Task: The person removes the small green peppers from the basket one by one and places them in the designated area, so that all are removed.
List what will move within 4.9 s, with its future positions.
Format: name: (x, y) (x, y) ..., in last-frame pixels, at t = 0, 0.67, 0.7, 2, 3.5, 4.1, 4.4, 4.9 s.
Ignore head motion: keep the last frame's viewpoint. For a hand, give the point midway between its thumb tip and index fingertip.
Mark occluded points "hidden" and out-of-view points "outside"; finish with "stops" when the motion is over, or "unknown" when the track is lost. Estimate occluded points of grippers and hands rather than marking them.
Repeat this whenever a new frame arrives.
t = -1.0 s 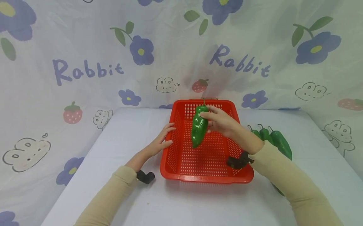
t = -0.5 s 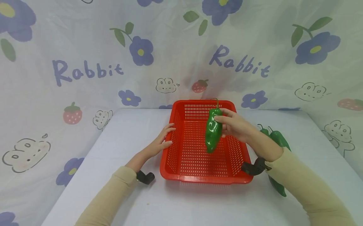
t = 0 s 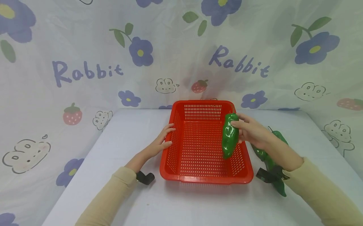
green pepper: (230, 135) (255, 139) (257, 139) (287, 153) (289, 171) (290, 177) stops
right hand: (225, 119) (250, 124) (252, 124) (288, 139) (287, 156) (286, 162) stops

